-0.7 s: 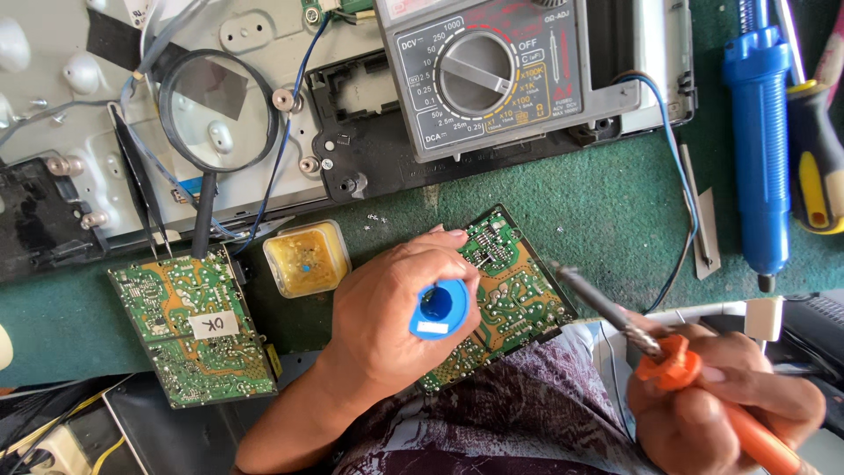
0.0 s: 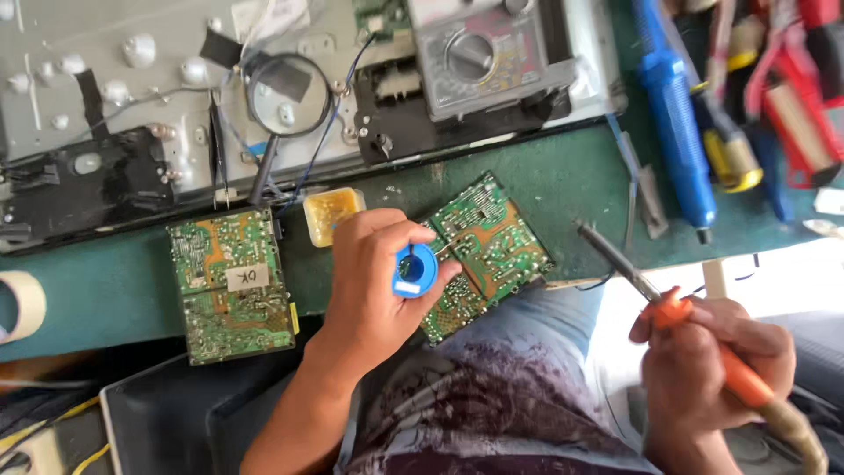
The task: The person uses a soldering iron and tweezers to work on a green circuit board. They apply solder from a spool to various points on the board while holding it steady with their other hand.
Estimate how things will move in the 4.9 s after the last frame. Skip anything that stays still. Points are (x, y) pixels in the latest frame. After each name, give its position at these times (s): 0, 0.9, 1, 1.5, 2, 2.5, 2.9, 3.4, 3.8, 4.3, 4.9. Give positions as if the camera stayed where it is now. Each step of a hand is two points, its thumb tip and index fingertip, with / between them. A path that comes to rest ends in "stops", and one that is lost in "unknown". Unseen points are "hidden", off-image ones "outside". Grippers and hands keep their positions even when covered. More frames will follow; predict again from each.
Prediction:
blue spool of solder wire: (413, 270) (421, 258) (421, 258) (421, 258) (421, 258) (421, 258) (422, 256) (396, 215) (405, 194) stops
orange-handled soldering iron: (670, 310) (746, 348) (744, 351) (726, 360) (681, 346) (676, 347) (706, 351) (604, 304) (601, 302) (597, 300) (594, 332)
left hand: (460, 277)/(432, 242) (588, 378)/(606, 333) (615, 367)/(668, 346) (610, 331)/(679, 305) (573, 304)/(638, 260) (550, 268)/(570, 210) (443, 295)/(408, 239) (424, 228)/(390, 190) (445, 233)/(419, 194) (445, 246)/(440, 210) (432, 245)/(441, 213)
right hand: (694, 323)/(700, 325) (771, 378)/(767, 392) (767, 384)/(765, 396) (730, 403)/(752, 379) (667, 370)/(692, 381) (676, 386)/(686, 384) (725, 390)/(741, 371) (615, 333)/(637, 322) (608, 329)/(630, 317) (603, 323)/(615, 300) (606, 345)/(590, 343)

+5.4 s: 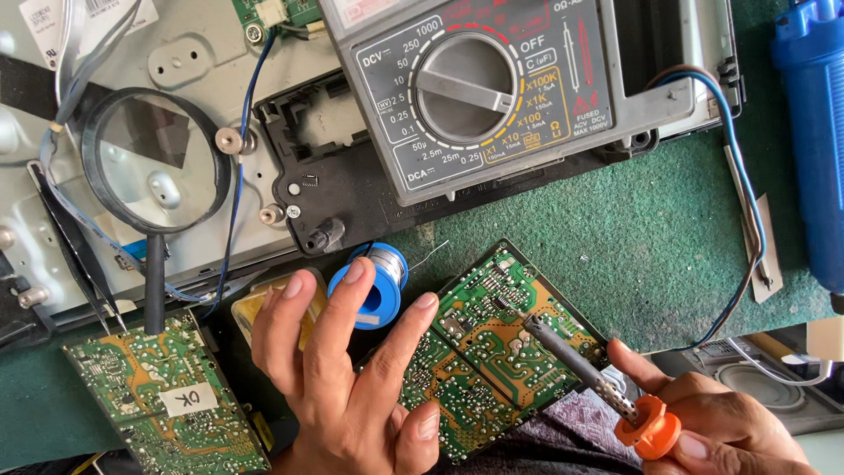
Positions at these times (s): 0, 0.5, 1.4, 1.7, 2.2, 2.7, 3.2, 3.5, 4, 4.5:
blue spool of solder wire: (371, 284) (371, 284) (371, 284) (371, 284) (371, 284) (375, 279) outside outside (412, 379) (444, 387)
orange-handled soldering iron: (649, 427) (648, 425) (647, 423) (672, 435) outside outside outside (667, 471) (723, 422) (683, 413)
left hand: (421, 431)/(430, 312) (425, 428)/(431, 312) (425, 427)/(431, 311) (427, 431)/(433, 317) (388, 431)/(371, 363) (406, 367)/(353, 354) outside outside (467, 355)/(445, 338) (464, 360)/(463, 322)
right hand: (675, 446)/(628, 437) (664, 448)/(624, 436) (671, 440)/(628, 437) outside/(696, 462) outside outside outside outside outside/(774, 440) (715, 460)/(736, 440)

